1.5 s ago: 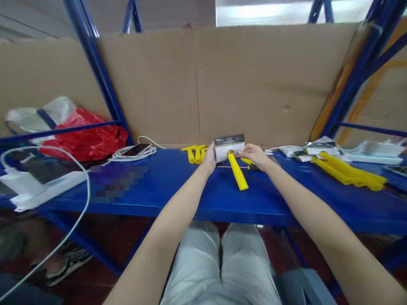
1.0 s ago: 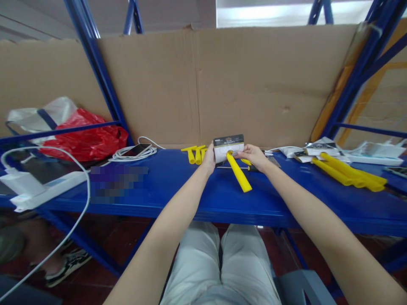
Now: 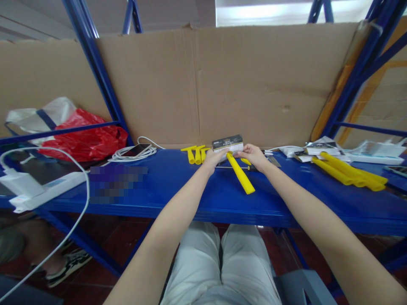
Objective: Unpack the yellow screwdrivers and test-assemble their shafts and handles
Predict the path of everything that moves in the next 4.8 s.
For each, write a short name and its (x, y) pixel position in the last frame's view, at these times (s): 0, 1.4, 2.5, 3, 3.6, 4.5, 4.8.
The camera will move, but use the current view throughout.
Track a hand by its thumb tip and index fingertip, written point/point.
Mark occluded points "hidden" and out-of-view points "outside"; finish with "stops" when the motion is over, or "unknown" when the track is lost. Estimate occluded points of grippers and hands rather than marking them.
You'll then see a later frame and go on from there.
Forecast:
left hand: (229, 149)/(226, 146) (227, 152)/(224, 151) (225, 147)/(219, 150) (233, 153)/(234, 155) (236, 163)/(233, 148) (238, 161)/(228, 144) (237, 166)/(234, 144)
right hand: (233, 152)/(241, 151) (236, 150)/(241, 146) (243, 151)/(246, 147) (246, 151)/(251, 147) (244, 152)/(248, 147) (231, 155)/(234, 149) (234, 158)/(235, 152)

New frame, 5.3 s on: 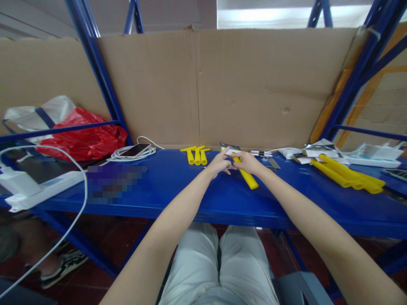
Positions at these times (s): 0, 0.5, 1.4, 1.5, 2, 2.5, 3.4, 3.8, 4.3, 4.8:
yellow scraper with cardboard sleeve: (244, 171) (280, 149) (313, 169) (313, 169) (310, 168) (313, 169) stops
yellow T-shaped scraper handle: (203, 156) (203, 156) (203, 156) (203, 156) (203, 156) (203, 152) (224, 150) (244, 151) (244, 159) (230, 160)
left hand: (233, 167)/(230, 144) (234, 161)/(228, 141) (235, 164)/(231, 146) (235, 164)/(232, 146) (236, 166)/(239, 160) (211, 162)/(208, 155) (220, 152)/(220, 147) (232, 152)/(234, 146) (234, 169)/(242, 159) (225, 166)/(235, 154)
right hand: (235, 163)/(228, 158) (271, 144)/(267, 137) (304, 165)/(297, 162) (305, 165)/(297, 162) (299, 165)/(300, 162) (283, 153)/(283, 150) (270, 155)/(267, 152) (267, 144)/(261, 147) (259, 150)/(258, 149) (239, 152)/(238, 150)

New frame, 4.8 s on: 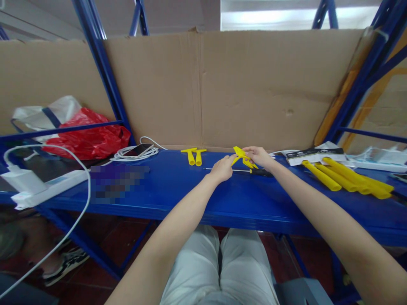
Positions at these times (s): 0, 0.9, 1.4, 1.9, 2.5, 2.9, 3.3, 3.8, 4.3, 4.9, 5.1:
metal scraper blade: hidden (277, 165) (277, 165) (277, 165) (255, 157) (245, 161) (244, 160) stops
left hand: (228, 168)/(237, 155) (224, 168)/(230, 161) (225, 168)/(231, 161) (226, 168)/(232, 161) (227, 168)/(233, 161) (228, 169)/(235, 162) (230, 168)/(237, 161) (230, 166)/(237, 159) stops
right hand: (242, 153)/(241, 152) (275, 160)/(276, 161) (274, 165)/(280, 164) (276, 162)/(281, 162) (254, 156)/(261, 159) (243, 160)/(253, 163) (242, 156)/(250, 162) stops

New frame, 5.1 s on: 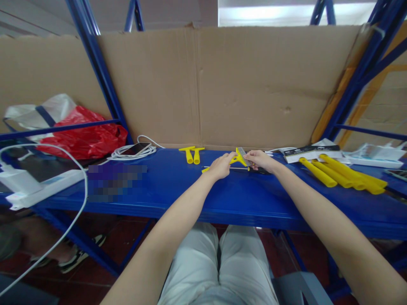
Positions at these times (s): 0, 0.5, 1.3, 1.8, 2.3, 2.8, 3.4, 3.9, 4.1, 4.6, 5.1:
small yellow clamp plate: hidden hidden hidden hidden hidden hidden (248, 160) (248, 160) (248, 160) (250, 158) (259, 149)
right hand: (242, 156)/(246, 160) (240, 157)/(245, 161) (238, 161)/(245, 164) (239, 165)/(244, 163) (238, 160)/(245, 164) (236, 160)/(243, 163) (255, 158)/(254, 161) unknown

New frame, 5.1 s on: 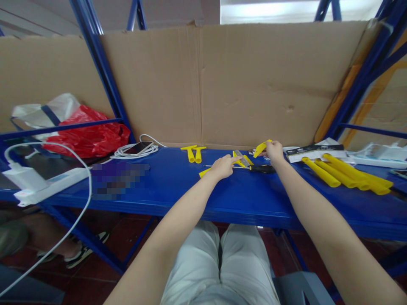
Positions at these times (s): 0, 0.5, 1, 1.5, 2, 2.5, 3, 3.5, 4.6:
small yellow clamp plate: (261, 148) (255, 151) (245, 153) (239, 156) (239, 156) (240, 155) (241, 159) (243, 163) (245, 163)
left hand: (232, 165)/(240, 156) (231, 165)/(238, 156) (229, 165)/(236, 152) (231, 166)/(234, 149) (231, 166)/(234, 149) (231, 164)/(236, 154) (232, 166)/(239, 157) (234, 168)/(241, 162) (236, 169)/(243, 163)
right hand: (265, 143)/(263, 143) (254, 149)/(251, 150) (243, 150)/(245, 152) (235, 154)/(241, 158) (234, 155)/(242, 157) (237, 154)/(243, 150) (265, 157)/(264, 157) (274, 161)/(267, 159) (269, 164)/(268, 166)

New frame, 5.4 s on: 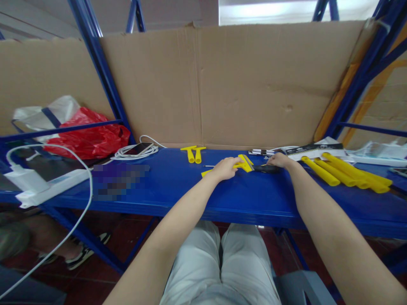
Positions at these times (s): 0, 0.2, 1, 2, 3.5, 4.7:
left hand: (236, 169)/(243, 163) (235, 169)/(243, 162) (236, 169)/(243, 162) (235, 169)/(243, 162) (236, 169)/(244, 163) (230, 165)/(235, 154)
right hand: (268, 163)/(267, 167) (269, 163)/(267, 166) (267, 164)/(267, 166) (272, 162)/(270, 165) (244, 157)/(243, 158) (237, 159)/(237, 148)

